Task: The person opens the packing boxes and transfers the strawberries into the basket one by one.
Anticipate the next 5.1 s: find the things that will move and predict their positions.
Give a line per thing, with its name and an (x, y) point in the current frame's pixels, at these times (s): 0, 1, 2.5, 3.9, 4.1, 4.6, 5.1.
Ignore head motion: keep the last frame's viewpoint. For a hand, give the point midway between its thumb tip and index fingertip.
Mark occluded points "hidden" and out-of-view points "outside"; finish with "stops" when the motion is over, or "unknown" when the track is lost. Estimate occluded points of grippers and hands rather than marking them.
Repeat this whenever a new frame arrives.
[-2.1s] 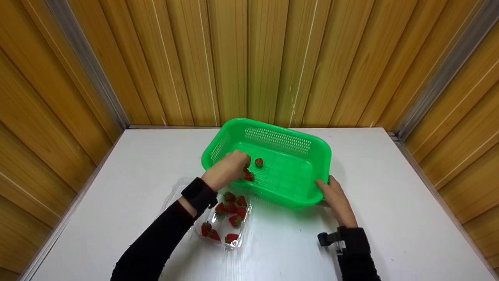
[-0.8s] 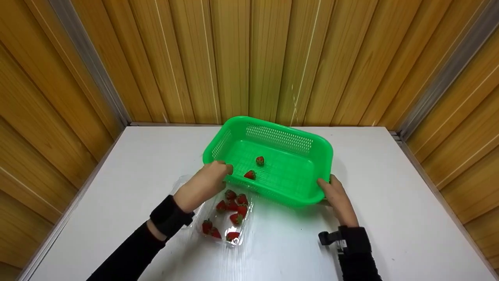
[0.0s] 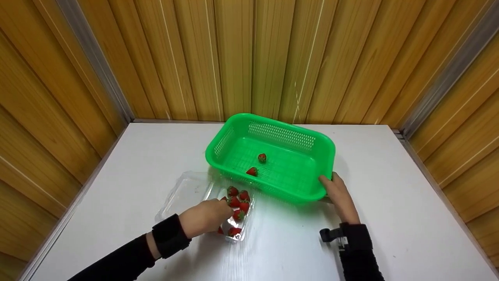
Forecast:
red strawberry: (220, 230) (224, 224) (240, 189) (255, 168) (257, 170) (263, 178) (263, 178)
left hand: (222, 226) (226, 222) (245, 195) (257, 173) (257, 174) (246, 181) (222, 217)

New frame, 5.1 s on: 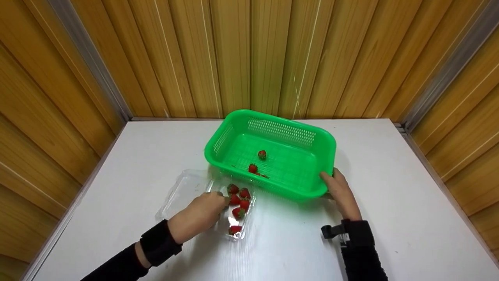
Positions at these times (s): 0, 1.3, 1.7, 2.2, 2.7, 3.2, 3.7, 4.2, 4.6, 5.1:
red strawberry: hidden hidden hidden hidden (240, 181) (249, 173) (254, 157) (263, 151) (264, 152) (261, 166)
left hand: (223, 215) (226, 220) (227, 216) (236, 203) (248, 188) (258, 180) (265, 164) (273, 159) stops

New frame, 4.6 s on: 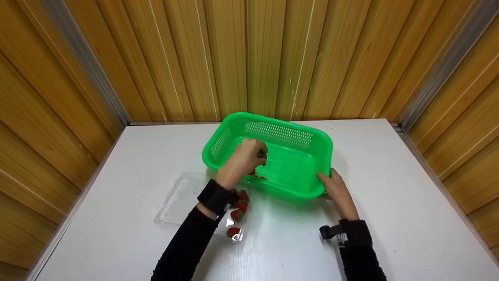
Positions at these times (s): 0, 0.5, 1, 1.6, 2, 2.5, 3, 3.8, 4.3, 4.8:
red strawberry: (260, 154) (259, 168) stops
red strawberry: (222, 207) (222, 207) (222, 207) hidden hidden hidden (225, 205) (250, 177) (263, 158) (266, 152)
left hand: (271, 161) (269, 161) (250, 178) (229, 204) (230, 209) (229, 209) (237, 206) (249, 180) (263, 160) (264, 156)

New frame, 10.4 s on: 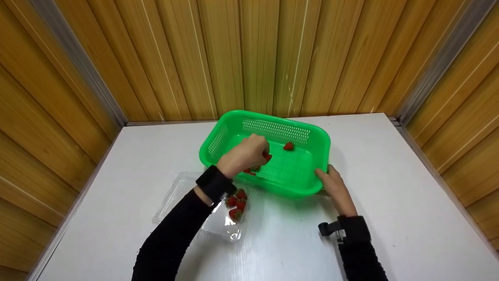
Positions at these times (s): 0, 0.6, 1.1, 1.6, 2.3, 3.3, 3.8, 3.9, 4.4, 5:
red strawberry: (267, 157) (268, 158) (290, 154) stops
red strawberry: (235, 214) (235, 214) (235, 214) (235, 214) (235, 214) (237, 212) (234, 210) (233, 208) (232, 200) (246, 175)
left hand: (265, 161) (268, 163) (261, 159) (252, 186) (238, 217) (240, 215) (237, 215) (235, 214) (238, 205) (250, 181)

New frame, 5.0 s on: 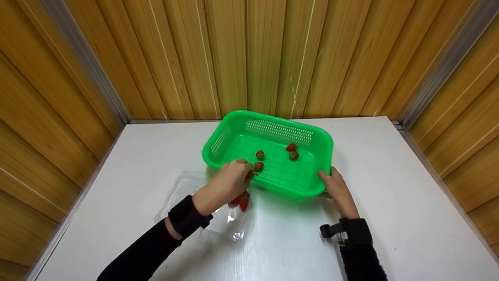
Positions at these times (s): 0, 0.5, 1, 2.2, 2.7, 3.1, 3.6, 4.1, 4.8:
red strawberry: (249, 175) (260, 162) (264, 152) (265, 172) stops
left hand: (253, 181) (259, 166) (261, 157) (265, 157) (262, 160) (246, 179) (237, 206) (234, 205) (237, 209)

